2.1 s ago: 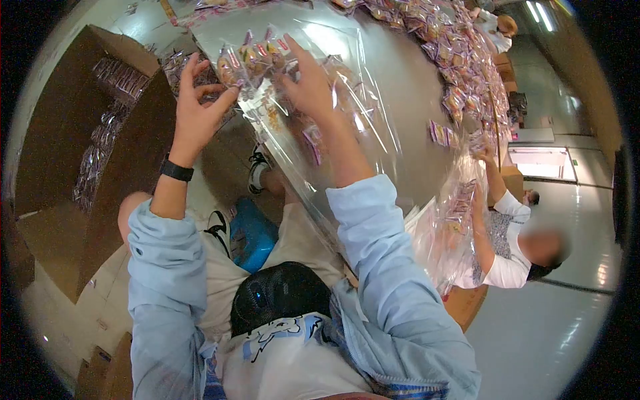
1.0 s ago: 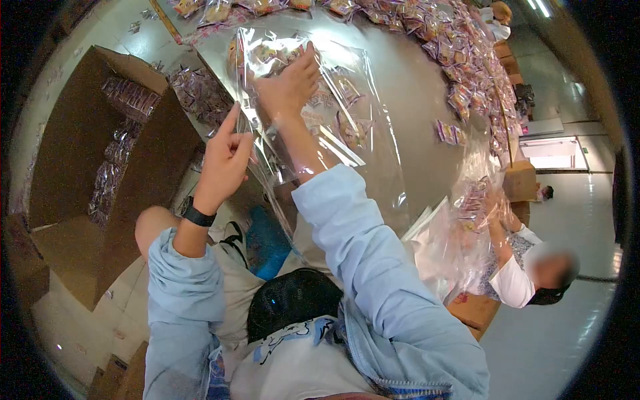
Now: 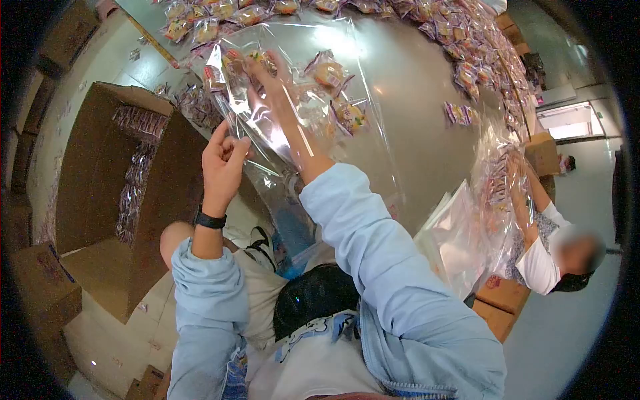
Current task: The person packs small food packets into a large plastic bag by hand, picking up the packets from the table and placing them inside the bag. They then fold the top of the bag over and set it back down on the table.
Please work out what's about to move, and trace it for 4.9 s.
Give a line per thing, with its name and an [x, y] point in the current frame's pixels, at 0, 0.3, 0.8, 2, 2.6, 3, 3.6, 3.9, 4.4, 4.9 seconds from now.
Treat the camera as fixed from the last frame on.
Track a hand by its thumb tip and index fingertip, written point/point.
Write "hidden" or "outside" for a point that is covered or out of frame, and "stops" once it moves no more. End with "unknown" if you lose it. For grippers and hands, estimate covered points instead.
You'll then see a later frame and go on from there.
large clear printed plastic bag: [305, 130] [303, 130] [302, 133] [285, 134] [260, 128] [265, 129] [265, 127] [266, 132] stops
small purple-edged pastry packet: [214, 75] [214, 75] [214, 75] [183, 92] [168, 91] [173, 91] [172, 93] stops
small purple-edged pastry packet: [237, 66] [233, 68] [233, 68] [210, 77] [193, 78] [195, 73] [195, 72] [195, 72] [194, 73] [196, 78]
small purple-edged pastry packet: [264, 63] [257, 64] [261, 63] [233, 72] [216, 69] [222, 70] [217, 61] stops
left hand: [246, 142]/[233, 117] [246, 141]/[233, 116] [243, 144]/[230, 119] [195, 129]/[175, 104] [162, 122]/[163, 106] [164, 121]/[166, 104] [174, 117]/[163, 101] [165, 120]/[161, 106] stops
right hand: [243, 90]/[247, 60] [262, 85]/[280, 52] [267, 78]/[273, 50] [210, 89]/[238, 52] [216, 86]/[223, 69] [206, 91]/[218, 69] [226, 75]/[230, 51] [219, 79]/[244, 53] [202, 88]/[210, 65] [219, 88]/[213, 59]

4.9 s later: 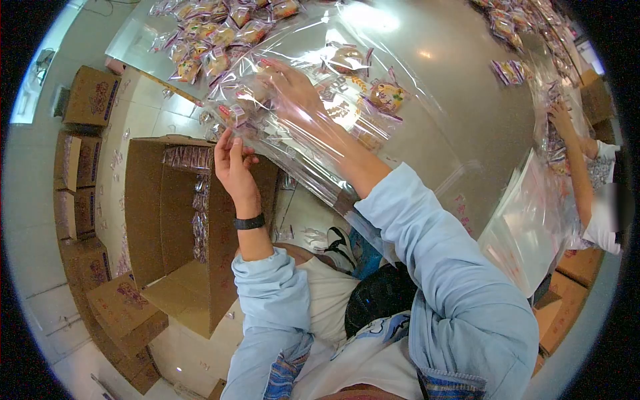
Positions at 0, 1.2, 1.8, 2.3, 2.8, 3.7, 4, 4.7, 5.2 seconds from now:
small purple-edged pastry packet: [270, 73] [267, 80] [267, 80] [267, 80] [263, 77] [259, 81] stops
small purple-edged pastry packet: [346, 59] [347, 62] [292, 65] [281, 66] [276, 66] stops
small purple-edged pastry packet: [386, 96] [386, 96] [386, 96] [386, 96] [386, 96] [386, 96] [386, 96] [354, 84] [304, 58]
left hand: [237, 139]/[230, 130] [252, 140]/[241, 132] [236, 143]/[242, 135] [241, 141]/[243, 135] [257, 151]/[233, 134] [254, 143]/[238, 128] [245, 141]/[241, 127] [267, 148]/[257, 137] [283, 150]/[270, 141]
right hand: [277, 97]/[262, 73] [341, 80]/[343, 52] [292, 85]/[292, 52] [289, 104]/[297, 48] [255, 110]/[254, 91] [276, 92]/[300, 43] [284, 94]/[296, 54] [347, 99]/[344, 78] [313, 61]/[313, 47]

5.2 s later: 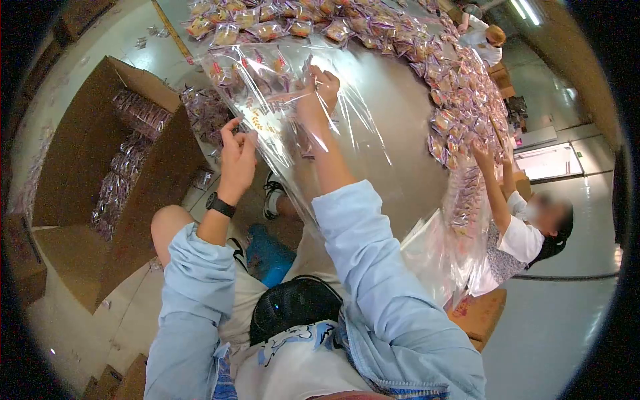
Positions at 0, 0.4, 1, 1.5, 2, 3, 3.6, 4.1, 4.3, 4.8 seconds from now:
large clear printed plastic bag: [305, 130] [303, 131] [308, 140] [304, 133] [304, 131] [300, 129] [299, 126] [291, 124] stops
small purple-edged pastry packet: [309, 72] [297, 61] stops
small purple-edged pastry packet: [313, 145] [313, 145] [328, 131] [324, 84] [327, 94] [318, 70] [310, 72] [309, 69] [311, 65] [301, 68]
left hand: [253, 131]/[240, 121] [251, 134]/[241, 123] [255, 141]/[245, 129] [253, 141]/[245, 129] [253, 141]/[246, 129] [249, 150]/[248, 134] [255, 154]/[254, 143] [258, 152]/[261, 143] stops
right hand: [309, 78]/[313, 68] [300, 100]/[319, 76] [317, 129]/[335, 113] [338, 81]/[336, 80] [313, 102]/[333, 87] [314, 74]/[329, 69] [295, 71]/[304, 70] [306, 74]/[314, 59] [308, 63]/[318, 54] [285, 78]/[304, 57]

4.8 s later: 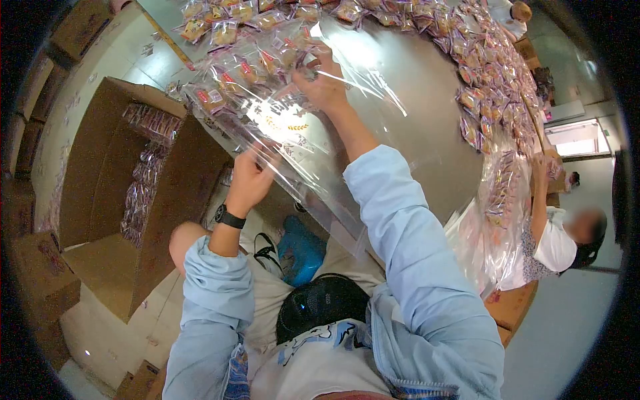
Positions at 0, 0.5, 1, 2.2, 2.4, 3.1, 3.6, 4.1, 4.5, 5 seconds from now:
large clear printed plastic bag: [305, 125] [305, 126] [304, 127] [306, 125] [304, 130] [341, 148] stops
small purple-edged pastry packet: [310, 58] [311, 55] [310, 51] [307, 48] [355, 80] stops
left hand: [276, 159]/[275, 148] [275, 159]/[274, 147] [277, 155]/[270, 145] [271, 157]/[269, 141] [247, 152]/[248, 139] [250, 93]/[236, 88] [347, 314]/[352, 310] [338, 346]/[336, 341] [339, 350]/[337, 347] [357, 343]/[344, 347]
right hand: [294, 71]/[312, 46] [300, 70]/[311, 41] [308, 58]/[317, 43] [281, 76]/[324, 35] [286, 86]/[332, 46] [367, 230]/[380, 200] [358, 331]/[357, 324] [334, 340]/[329, 334] [341, 364]/[337, 357] [346, 352]/[331, 349]

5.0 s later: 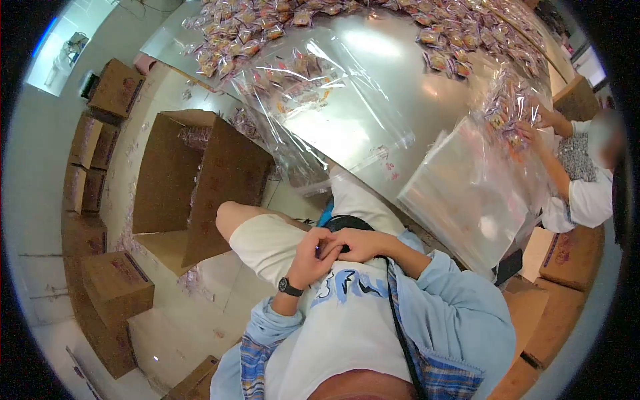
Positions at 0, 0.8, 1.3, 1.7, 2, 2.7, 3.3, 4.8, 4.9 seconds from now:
handful of purple-edged pastry packets: hidden hidden [415, 62] [413, 63] [453, 60] [422, 34] [396, 49] [342, 153] [329, 148]
left hand: [340, 243]/[326, 244] [260, 187]/[242, 175] [263, 193]/[255, 186] [264, 198]/[259, 194] [256, 208]/[253, 208] [253, 215]/[250, 215] [272, 188]/[269, 185] [284, 124]/[286, 114] [286, 125]/[287, 116]
right hand: [337, 260]/[324, 257] [402, 43]/[419, 32] [400, 62]/[415, 50] [402, 68]/[421, 57] [439, 71]/[451, 53] [413, 34]/[424, 25] [397, 38]/[392, 27] [337, 143]/[329, 138] [329, 148]/[325, 134]

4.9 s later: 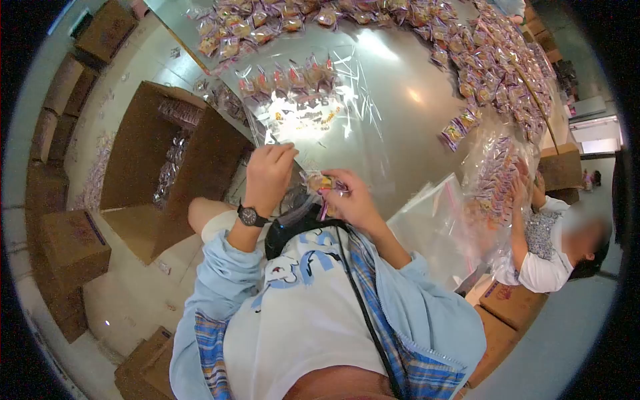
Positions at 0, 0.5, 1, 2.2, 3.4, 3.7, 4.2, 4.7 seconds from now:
handful of purple-edged pastry packets: [325, 190] [321, 171] [335, 129] hidden hidden hidden hidden hidden
left hand: [289, 163]/[294, 155] [289, 156]/[293, 148] [291, 159]/[295, 152] [215, 213]/[195, 202] stops
right hand: [326, 192]/[324, 173] [326, 169]/[328, 159] [333, 140]/[342, 118] [295, 113]/[299, 86] [310, 114]/[324, 88] [302, 103]/[309, 79] [287, 90]/[307, 74] [291, 87]/[322, 67]

